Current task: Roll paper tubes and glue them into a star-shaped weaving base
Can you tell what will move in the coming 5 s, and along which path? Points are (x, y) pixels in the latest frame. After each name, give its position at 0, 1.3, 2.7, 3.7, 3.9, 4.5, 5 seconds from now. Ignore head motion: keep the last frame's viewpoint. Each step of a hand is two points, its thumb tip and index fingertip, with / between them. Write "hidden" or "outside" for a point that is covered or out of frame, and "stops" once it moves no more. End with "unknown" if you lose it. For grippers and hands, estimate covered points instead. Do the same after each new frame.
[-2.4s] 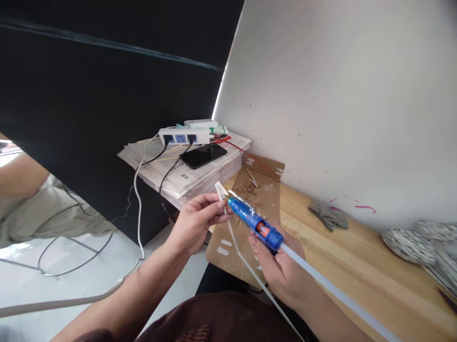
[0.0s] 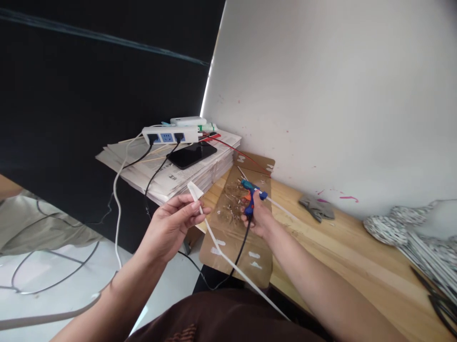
blue hot glue gun: (252, 194) (244, 199) stops
white rolled paper tube: (227, 259) (252, 276) (375, 313) (347, 295) (350, 300) (349, 300) (328, 311)
left hand: (201, 206)/(196, 202) (233, 218)/(228, 214) (284, 239)/(275, 233) (272, 250)/(264, 244) (271, 251)/(265, 244) (260, 245)/(258, 236) (271, 255)/(270, 247)
right hand: (257, 191)/(244, 202) (267, 233)/(265, 226) (306, 256)/(303, 266) (292, 258)/(287, 265) (291, 260)/(287, 268) (289, 260)/(283, 259) (294, 271)/(291, 287)

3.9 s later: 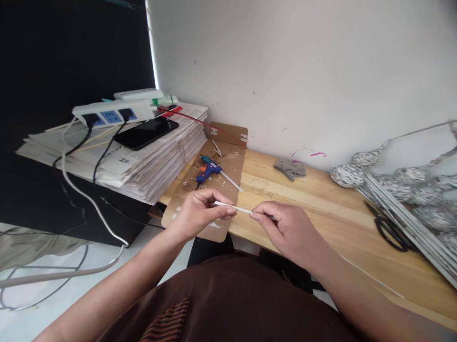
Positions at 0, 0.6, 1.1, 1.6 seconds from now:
white rolled paper tube: (303, 235) (304, 235) (287, 248) (282, 255)
left hand: (236, 211)/(231, 207) (227, 209)/(227, 201) (238, 215)/(238, 209) (238, 213)/(238, 205)
right hand: (256, 215)/(254, 222) (255, 216)/(252, 216) (260, 224)/(259, 238) (259, 226)/(255, 242)

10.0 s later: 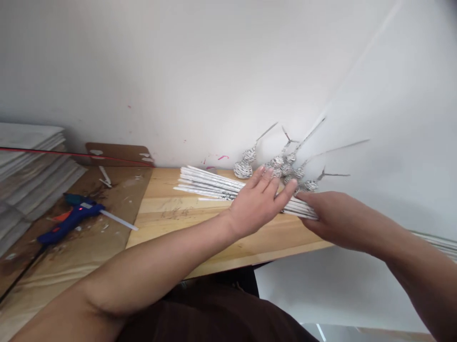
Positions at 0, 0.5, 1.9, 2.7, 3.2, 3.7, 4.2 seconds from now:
large bundle of paper tubes: (286, 201) (259, 77) (255, 154) (249, 207) (295, 221) (292, 205) (285, 201)
black scissors: hidden (276, 200) (276, 200) (276, 200) (276, 200) (276, 200) (265, 200)
left hand: (275, 199)/(292, 185) (245, 139)/(243, 128) (211, 162)/(219, 155) (245, 200)/(249, 198) (247, 207)/(257, 200) (269, 225)/(274, 210) (270, 220)/(272, 205)

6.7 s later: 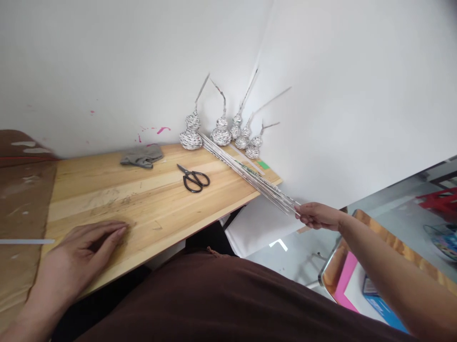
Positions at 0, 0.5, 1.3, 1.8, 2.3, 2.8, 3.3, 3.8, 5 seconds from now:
small bunch of paper tubes: hidden hidden hidden (256, 172) (268, 153) (188, 198) (131, 216) (131, 220) (127, 220)
left hand: (121, 233)/(124, 229) (123, 234)/(126, 229) (123, 237)/(125, 228) (124, 236)/(125, 229) (130, 229)/(134, 222) (170, 185)/(183, 180) (119, 195)/(123, 198) (124, 200)/(126, 201) (125, 201)/(127, 201)
right hand: (293, 206)/(298, 217) (297, 204)/(287, 210) (293, 202)/(293, 200) (276, 188)/(280, 193) (305, 175)/(303, 183) (256, 234)/(253, 244) (294, 222)/(288, 218) (296, 186)/(279, 195) (289, 199)/(292, 210)

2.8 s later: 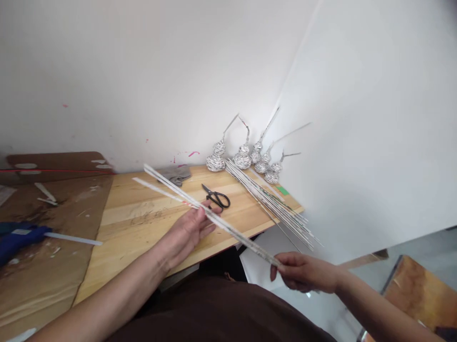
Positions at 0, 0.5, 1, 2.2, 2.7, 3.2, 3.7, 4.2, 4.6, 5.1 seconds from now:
large bundle of paper tubes: (268, 199) (268, 199) (268, 199) (268, 199) (268, 199) (268, 199) (268, 199) (268, 199) (268, 199) (258, 190)
black scissors: (216, 198) (216, 198) (216, 198) (216, 198) (216, 198) (216, 198) (214, 199) (226, 186) (226, 182) (227, 181)
small bunch of paper tubes: (214, 219) (163, 230) (163, 233) (160, 232) (164, 233) (187, 228) (183, 204) (182, 207) stops
single newspaper tube: hidden hidden hidden (283, 209) (295, 185) (212, 220) (175, 195) (177, 200) stops
left hand: (203, 206)/(211, 201) (157, 209)/(161, 212) (159, 214)/(162, 215) (160, 215)/(163, 216) (156, 211)/(160, 212) (163, 194)/(174, 189) (162, 176)/(168, 171) (160, 180)/(163, 176) stops
right hand: (279, 266)/(275, 279) (320, 260)/(312, 254) (320, 218)/(302, 226) (313, 231)/(318, 246) (321, 202)/(316, 206) (244, 239)/(246, 248) (215, 196)/(224, 197) (229, 183)/(231, 184) (229, 178)/(232, 178) (251, 187)/(247, 178)

